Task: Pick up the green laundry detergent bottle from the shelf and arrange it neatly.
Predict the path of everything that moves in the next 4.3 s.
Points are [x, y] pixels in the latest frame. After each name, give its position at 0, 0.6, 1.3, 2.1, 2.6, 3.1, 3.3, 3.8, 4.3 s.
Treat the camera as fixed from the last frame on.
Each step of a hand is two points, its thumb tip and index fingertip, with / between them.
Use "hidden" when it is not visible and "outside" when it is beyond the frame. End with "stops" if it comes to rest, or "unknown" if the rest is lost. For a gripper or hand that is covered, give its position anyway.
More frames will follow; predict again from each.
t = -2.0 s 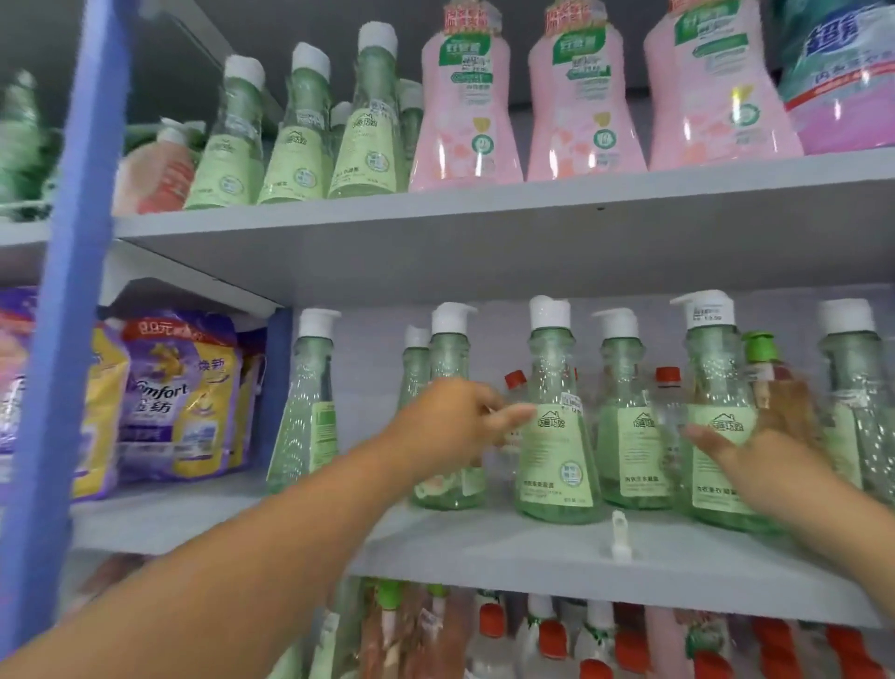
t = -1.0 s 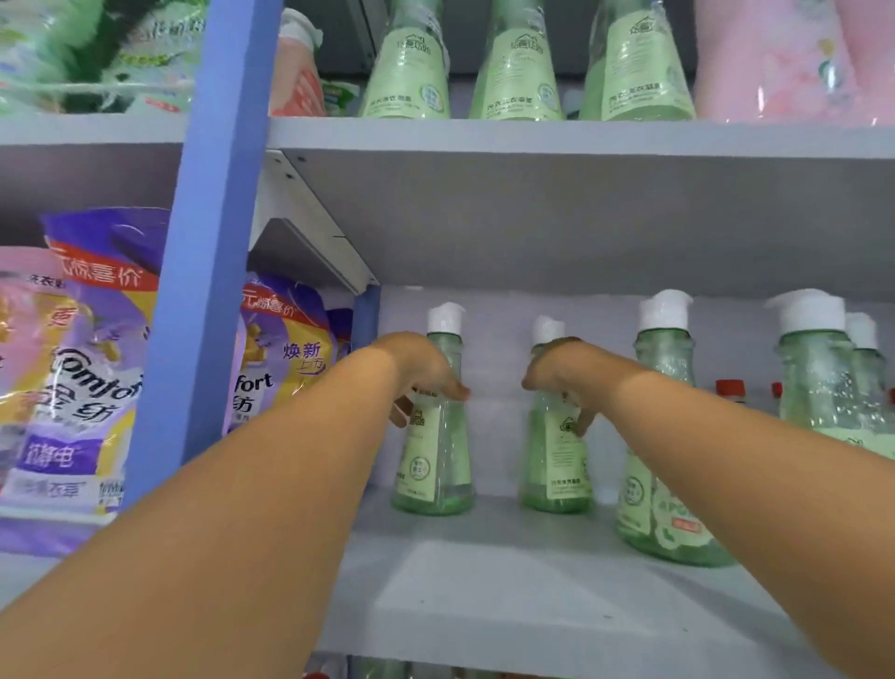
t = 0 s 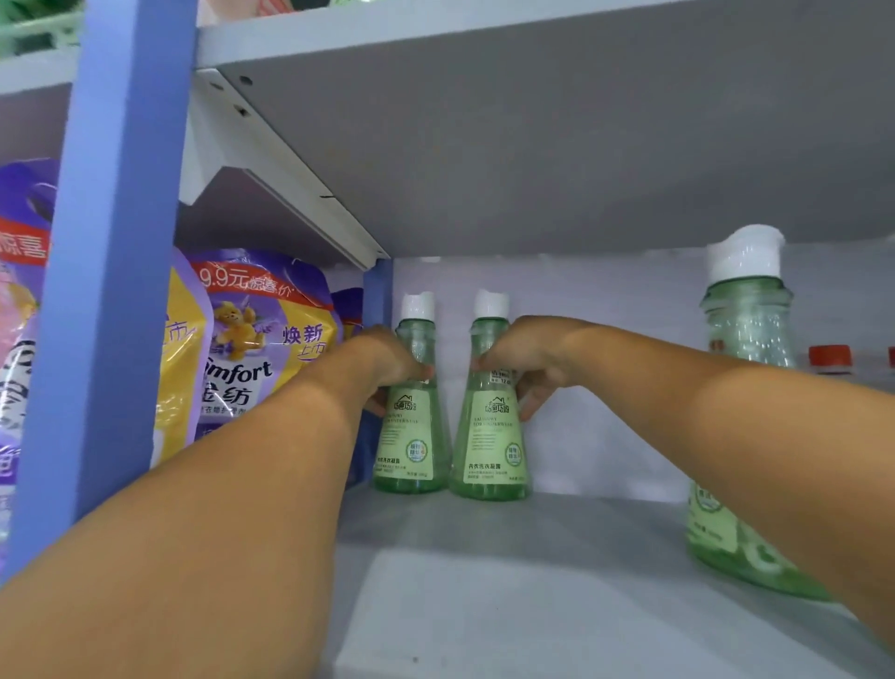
green pump detergent bottle: [413, 400] [402, 405] [536, 390] stops
green pump detergent bottle: [491, 405] [480, 408] [657, 423] [657, 423] [657, 423] [657, 423] [657, 423] hidden hidden
green pump detergent bottle: [755, 427] [755, 427] [725, 424] [575, 411] stops
green pump detergent bottle: outside outside outside [797, 426] [653, 427] [645, 417] [505, 412] [408, 410] [397, 405]
green pump detergent bottle: outside outside outside outside outside outside outside [524, 417] [492, 410]
left hand: [435, 373]/[412, 368] [425, 374]/[399, 371] [779, 382]/[733, 360] [580, 381]/[557, 370] [727, 369]/[665, 362] [710, 396]/[681, 369] [553, 398]/[537, 376] [454, 455]/[405, 421] [432, 439]/[359, 416]
right hand: [475, 370]/[488, 376] [461, 378]/[486, 383] outside [761, 394]/[755, 386] [694, 360]/[684, 376] outside outside [490, 385]/[509, 376] [463, 392]/[482, 390]

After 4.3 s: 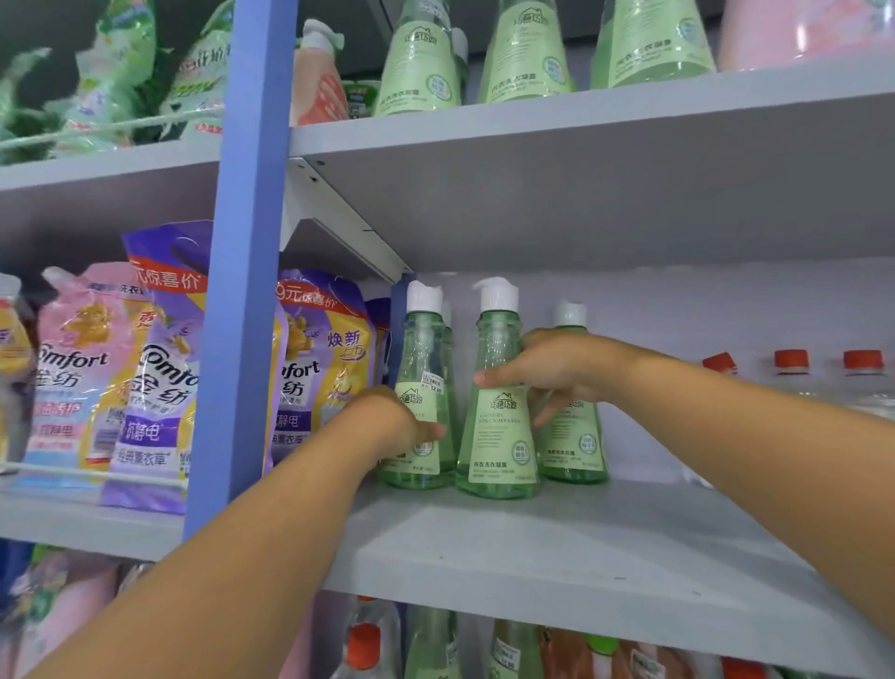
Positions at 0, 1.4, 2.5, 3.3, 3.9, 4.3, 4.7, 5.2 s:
green pump detergent bottle: [420, 395] [399, 391] hidden [426, 384] stops
green pump detergent bottle: [498, 399] [472, 396] [491, 389] stops
green pump detergent bottle: outside outside outside [775, 410] [582, 401] [571, 403] [586, 402] [593, 403]
green pump detergent bottle: hidden hidden outside outside outside [787, 417] [768, 416] [528, 407]
left hand: [449, 421]/[389, 404] [413, 418]/[367, 407] outside outside/[761, 363] [649, 416]/[563, 366] [618, 414]/[544, 367] [624, 382]/[557, 358] [547, 455]/[457, 382]
right hand: [474, 384]/[490, 383] [467, 388]/[498, 386] outside outside [768, 363]/[746, 378] [699, 368]/[678, 380] [693, 367]/[665, 378] [605, 342]/[617, 342]

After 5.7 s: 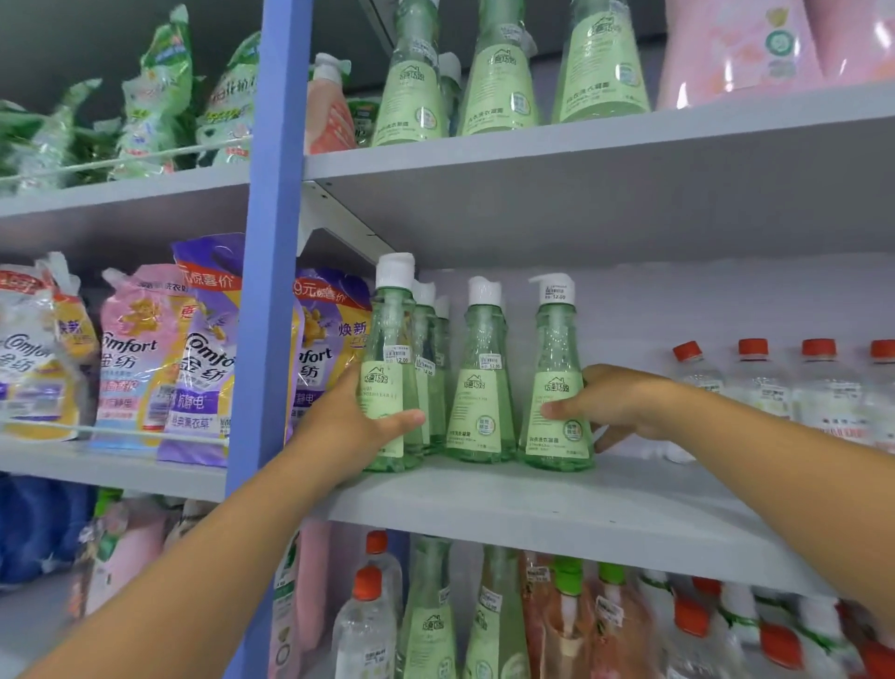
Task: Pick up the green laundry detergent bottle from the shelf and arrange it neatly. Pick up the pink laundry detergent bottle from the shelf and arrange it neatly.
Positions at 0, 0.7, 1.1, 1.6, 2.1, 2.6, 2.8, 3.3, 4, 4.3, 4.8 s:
left hand: [428, 407]/[374, 357] [402, 420]/[378, 392] [395, 413]/[354, 363] [797, 374]/[770, 363] outside outside outside outside outside/[510, 664] outside/[515, 642] [466, 562]/[415, 535]
right hand: [543, 413]/[549, 407] [548, 415]/[551, 403] [536, 414]/[549, 401] outside outside outside outside unknown

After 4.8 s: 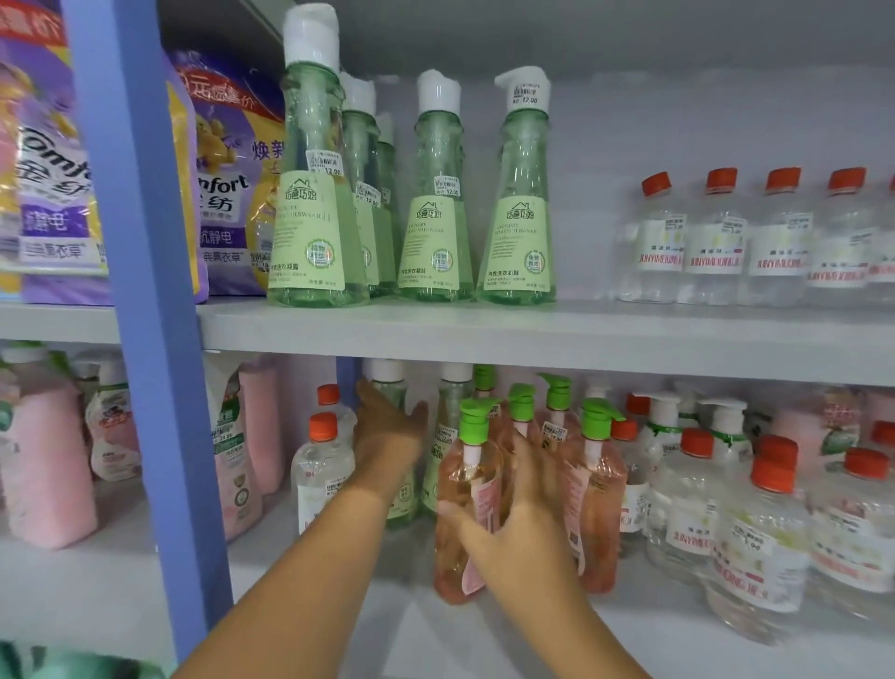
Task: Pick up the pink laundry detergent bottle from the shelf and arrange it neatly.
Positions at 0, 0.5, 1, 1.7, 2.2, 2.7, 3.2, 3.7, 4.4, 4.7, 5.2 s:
green pump detergent bottle: [316, 175] [316, 175] [316, 175] [316, 175] [316, 175] [316, 175] [316, 175] [316, 175] [316, 193] [319, 191] [313, 184]
green pump detergent bottle: [393, 445] [362, 509] [344, 526] [342, 513] [341, 584] hidden [435, 216] [418, 201] stops
green pump detergent bottle: [449, 427] [449, 427] [448, 442] [440, 491] [498, 580] outside [575, 210] [528, 195] [523, 197] [526, 196] [526, 184]
peach-pink bottle with green pump: [468, 504] [459, 504] [381, 460] stops
left hand: [422, 401]/[368, 382] [386, 459]/[353, 426] [372, 491]/[342, 442] [370, 506]/[342, 459] [382, 607]/[357, 556] unknown
right hand: [436, 504]/[512, 424] [428, 512]/[474, 427] [440, 414]/[459, 379] [431, 441]/[439, 435] [460, 541]/[466, 497] outside [555, 150]/[544, 169] [496, 228]/[518, 147] [501, 225]/[517, 200] [504, 237]/[519, 203] [496, 234]/[523, 197]

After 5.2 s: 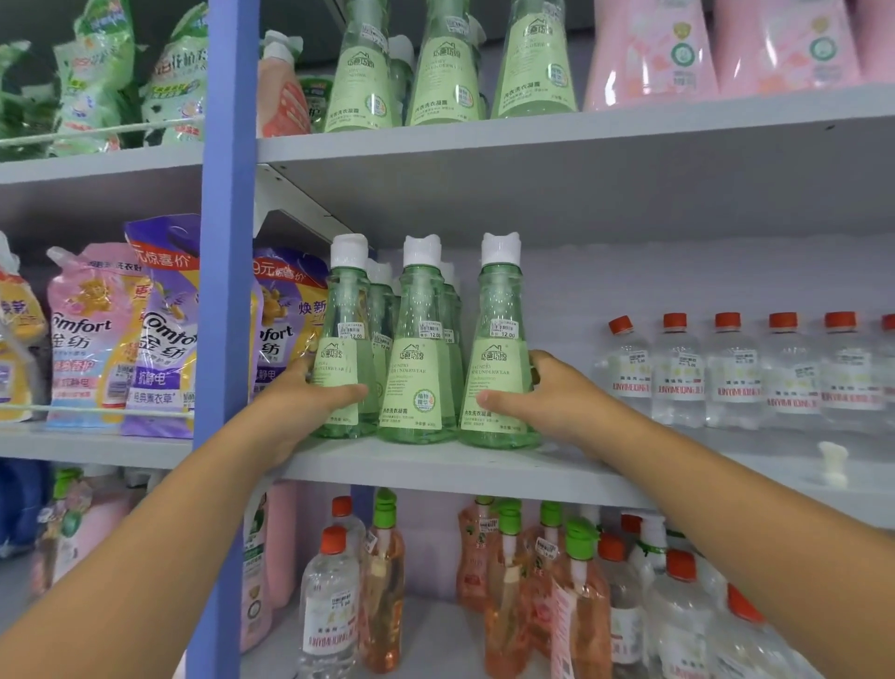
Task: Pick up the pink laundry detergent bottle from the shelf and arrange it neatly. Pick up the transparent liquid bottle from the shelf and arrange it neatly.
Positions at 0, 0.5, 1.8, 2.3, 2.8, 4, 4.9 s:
green pump detergent bottle: [501, 353] [487, 341] stops
clear bottle with red cap: outside outside outside outside outside [647, 375] [647, 375]
clear bottle with red cap: hidden hidden [853, 676] outside outside [710, 377] [710, 377]
left hand: [367, 390]/[333, 358] [370, 408]/[339, 362] outside/[734, 657] outside outside/[889, 317] [831, 328]/[827, 352] outside
right hand: [475, 395]/[498, 363] [555, 387]/[552, 346] outside/[889, 656] outside outside outside outside

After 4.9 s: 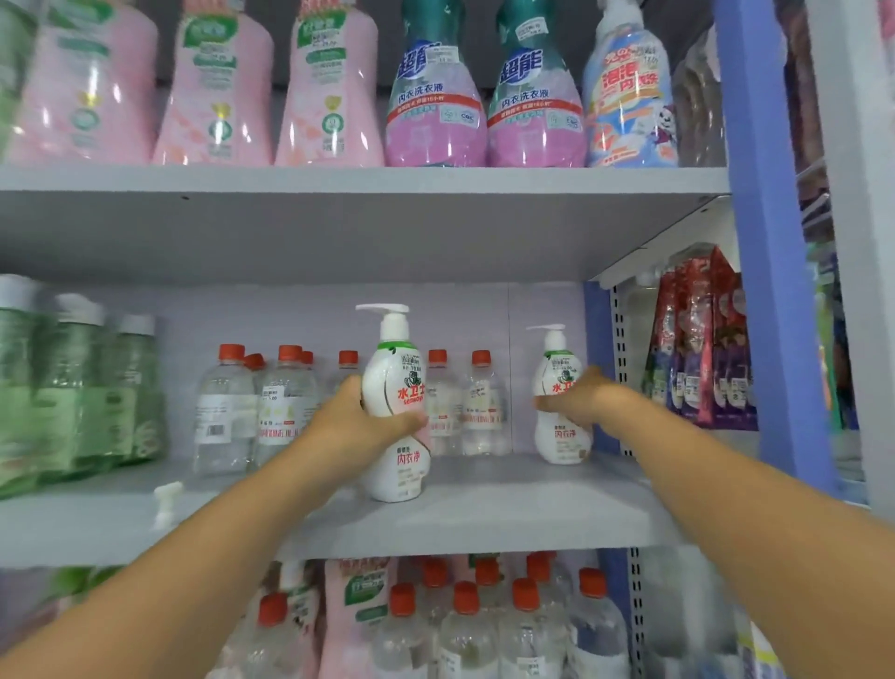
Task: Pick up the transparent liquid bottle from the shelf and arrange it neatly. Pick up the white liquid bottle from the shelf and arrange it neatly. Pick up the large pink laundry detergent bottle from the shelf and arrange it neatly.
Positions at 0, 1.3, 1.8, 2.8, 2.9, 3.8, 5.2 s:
white pump bottle: [394, 409] outside outside outside stops
white pump bottle: [561, 399] outside outside outside stops
clear bottle with red cap: [403, 637] [403, 637] [403, 637] [403, 637] [403, 637] outside [363, 673]
large pink detergent bottle: [357, 616] [357, 616] [357, 616] [357, 616] [357, 616] [357, 616] outside
left hand: [427, 412]/[399, 388] outside outside outside outside outside/[456, 649] outside/[239, 631]
right hand: [530, 406]/[577, 382] outside outside outside/[400, 670] outside/[454, 663] outside outside/[385, 662]

